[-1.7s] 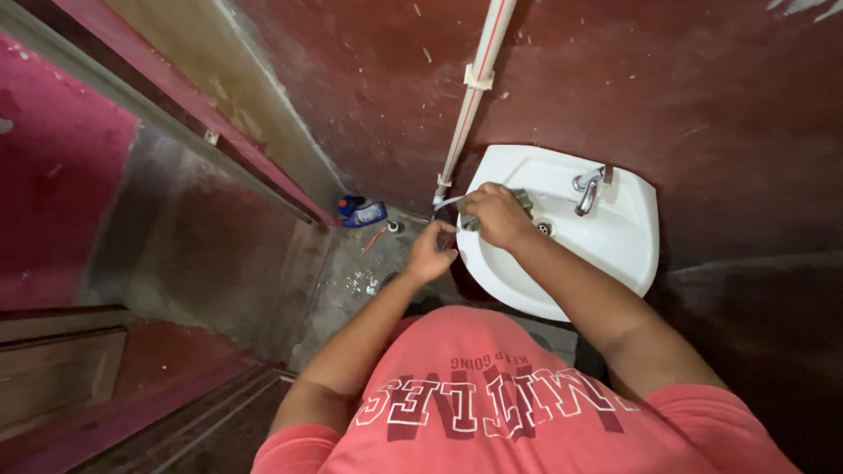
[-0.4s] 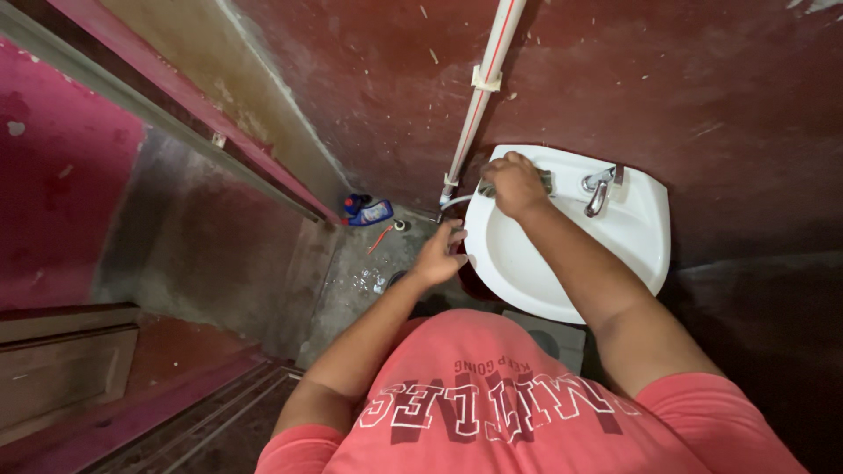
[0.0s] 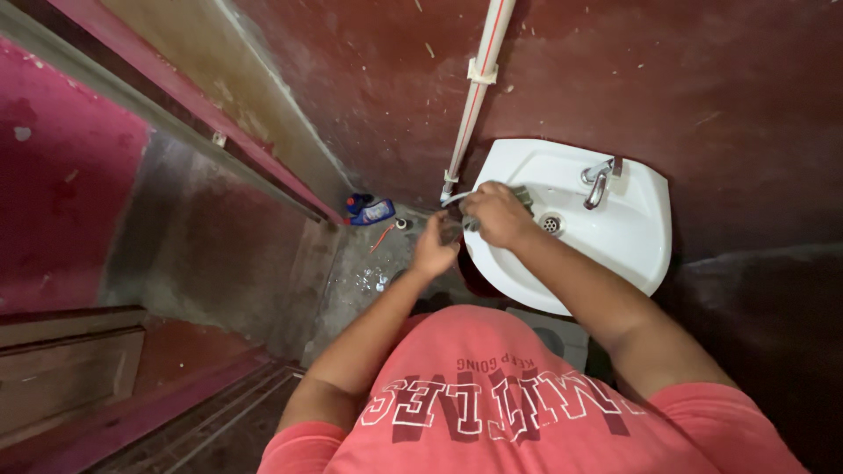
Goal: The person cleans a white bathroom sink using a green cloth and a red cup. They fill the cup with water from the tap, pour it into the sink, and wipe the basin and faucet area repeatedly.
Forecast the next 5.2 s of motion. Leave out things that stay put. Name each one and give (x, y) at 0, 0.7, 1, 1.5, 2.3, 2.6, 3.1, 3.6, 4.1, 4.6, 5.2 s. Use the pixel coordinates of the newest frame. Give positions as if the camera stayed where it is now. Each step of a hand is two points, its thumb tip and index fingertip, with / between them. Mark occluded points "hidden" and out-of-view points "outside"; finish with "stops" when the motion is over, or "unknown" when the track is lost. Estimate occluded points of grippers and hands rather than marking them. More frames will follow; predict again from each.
green cleaning cloth: (504, 205) (493, 264) (475, 242) (485, 182) (497, 235) (504, 265) (483, 262) (507, 194) (489, 226) (489, 248) (491, 209)
left hand: (453, 245)/(445, 213) (454, 243)/(455, 212) (450, 245)/(453, 213) (449, 249)/(450, 215) (444, 237)/(448, 211) (449, 240)/(460, 214) stops
right hand: (486, 220)/(467, 214) (494, 282)/(470, 274) (489, 248)/(467, 235) (499, 185)/(479, 174) (479, 265)/(466, 261) (500, 288)/(477, 282) (495, 267)/(473, 258) (516, 203)/(494, 187) (500, 238)/(481, 217) (506, 260)/(482, 244) (498, 218)/(482, 199)

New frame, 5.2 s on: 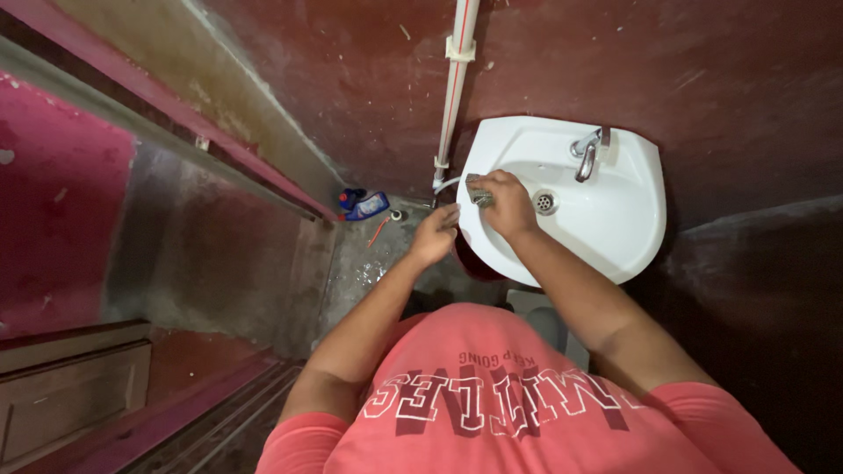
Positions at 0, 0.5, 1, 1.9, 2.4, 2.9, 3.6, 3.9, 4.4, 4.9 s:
green cleaning cloth: (482, 195) (483, 237) (480, 189) (499, 208) (513, 248) (537, 260) (517, 248) (557, 264) (573, 269) (489, 242)
left hand: (451, 233)/(457, 207) (452, 232)/(459, 208) (450, 233)/(457, 207) (451, 230)/(452, 206) (453, 218)/(463, 192) (451, 212)/(461, 192) (458, 219)/(471, 197) stops
right hand: (490, 204)/(471, 185) (498, 249)/(475, 231) (489, 202)/(471, 182) (481, 210)/(468, 202) (496, 278)/(487, 270) (517, 283)/(493, 270) (498, 276)/(485, 263) (534, 302)/(519, 286) (545, 303)/(530, 287) (499, 244)/(482, 233)

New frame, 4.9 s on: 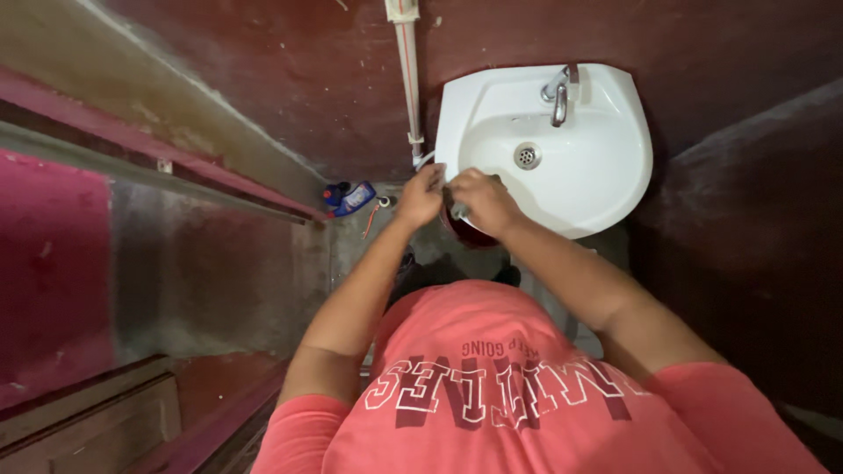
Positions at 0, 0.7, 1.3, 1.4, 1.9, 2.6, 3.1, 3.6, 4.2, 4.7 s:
green cleaning cloth: (462, 207) (521, 224) (576, 234) (564, 234) (543, 236) (632, 225) (535, 249) (565, 257) (656, 212) (551, 246)
left hand: (436, 187)/(441, 165) (432, 194)/(438, 169) (435, 191)/(440, 166) (435, 192)/(440, 167) (440, 194)/(445, 170) (442, 194)/(447, 170) (445, 200)/(449, 173) stops
right hand: (472, 207)/(453, 199) (507, 265)/(493, 253) (553, 260)/(536, 241) (540, 255)/(524, 232) (512, 262)/(501, 247) (628, 226)/(635, 211) (543, 262)/(531, 242) (572, 274)/(562, 250) (656, 218)/(656, 199) (560, 259)/(549, 231)

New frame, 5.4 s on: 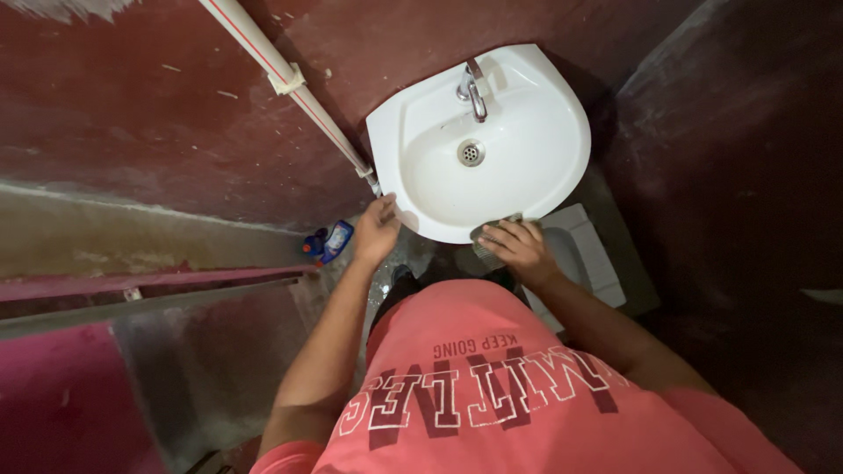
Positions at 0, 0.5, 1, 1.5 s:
green cleaning cloth: (491, 236) (555, 197) (508, 228) (515, 237)
right hand: (501, 246)/(483, 238) (567, 214)/(558, 180) (489, 252)/(483, 212) (516, 260)/(491, 241)

